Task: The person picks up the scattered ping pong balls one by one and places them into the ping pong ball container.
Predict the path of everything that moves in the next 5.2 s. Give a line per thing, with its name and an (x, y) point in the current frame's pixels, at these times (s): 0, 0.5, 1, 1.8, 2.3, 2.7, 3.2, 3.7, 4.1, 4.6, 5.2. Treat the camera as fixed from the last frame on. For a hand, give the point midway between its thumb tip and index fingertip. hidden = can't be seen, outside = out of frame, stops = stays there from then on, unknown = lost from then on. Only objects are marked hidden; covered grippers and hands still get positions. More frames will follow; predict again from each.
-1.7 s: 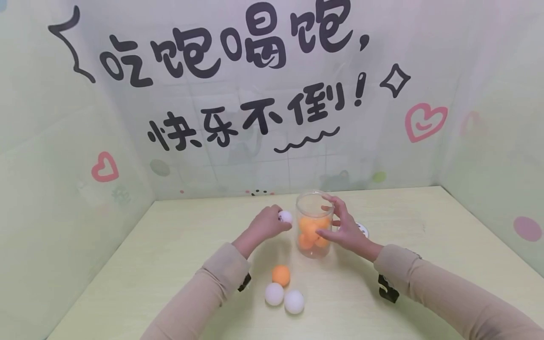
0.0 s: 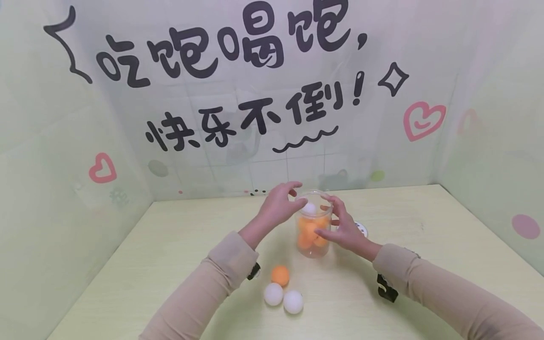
orange ping pong ball: (280, 276) (280, 276) (280, 276) (276, 269) (279, 249) (279, 237) (279, 220) (288, 203) (293, 194) (303, 191) (309, 194)
left hand: (297, 191) (288, 210) (277, 260) (274, 267) (276, 246) (276, 231) (275, 213) (283, 197) (290, 189) (300, 188) (306, 191)

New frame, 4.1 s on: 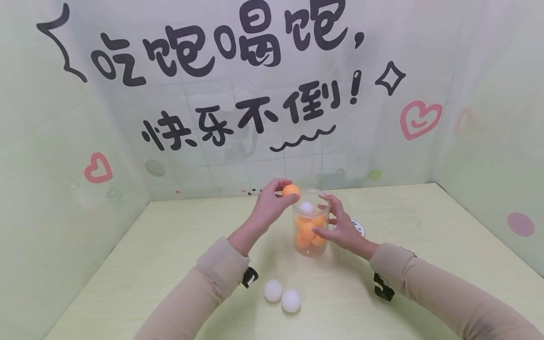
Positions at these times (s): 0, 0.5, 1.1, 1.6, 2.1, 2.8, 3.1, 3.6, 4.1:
orange ping pong ball: (291, 194) (300, 190) (306, 194) (318, 218) stops
white ping pong ball: (273, 290) (273, 290) (273, 290) (273, 290) (273, 290) (273, 290) (272, 291) (266, 289) (265, 273)
left hand: (287, 189) (297, 187) (304, 191) (303, 191) (292, 200) (276, 279) (268, 296) (261, 294) (262, 274)

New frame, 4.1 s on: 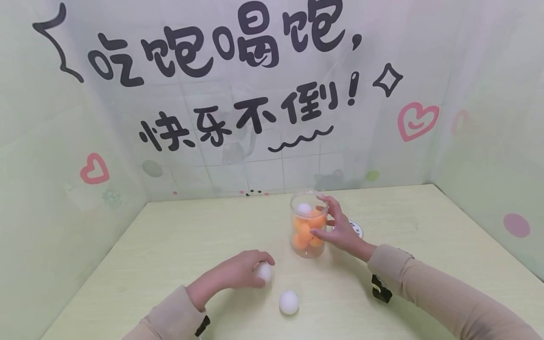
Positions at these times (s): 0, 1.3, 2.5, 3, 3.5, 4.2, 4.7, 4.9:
white ping pong ball: (264, 273) (274, 222) (292, 196) (298, 214) stops
left hand: (260, 274) (271, 221) (287, 194) (292, 193) (285, 210) (285, 268) (282, 307) (283, 309)

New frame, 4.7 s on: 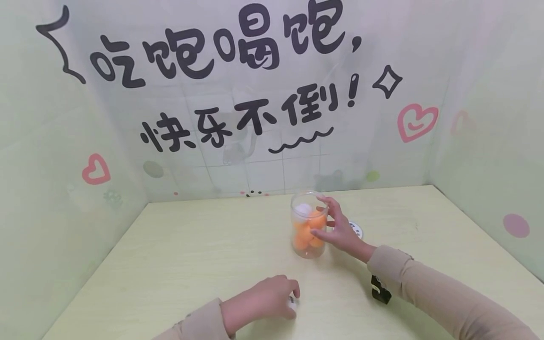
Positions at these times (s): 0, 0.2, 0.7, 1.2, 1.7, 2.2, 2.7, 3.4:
white ping pong ball: (291, 303) (291, 304) (291, 305) (291, 290) (293, 262) (295, 232) (297, 207) (310, 196)
left hand: (287, 307) (288, 310) (285, 310) (286, 294) (290, 266) (292, 233) (295, 207) (305, 196)

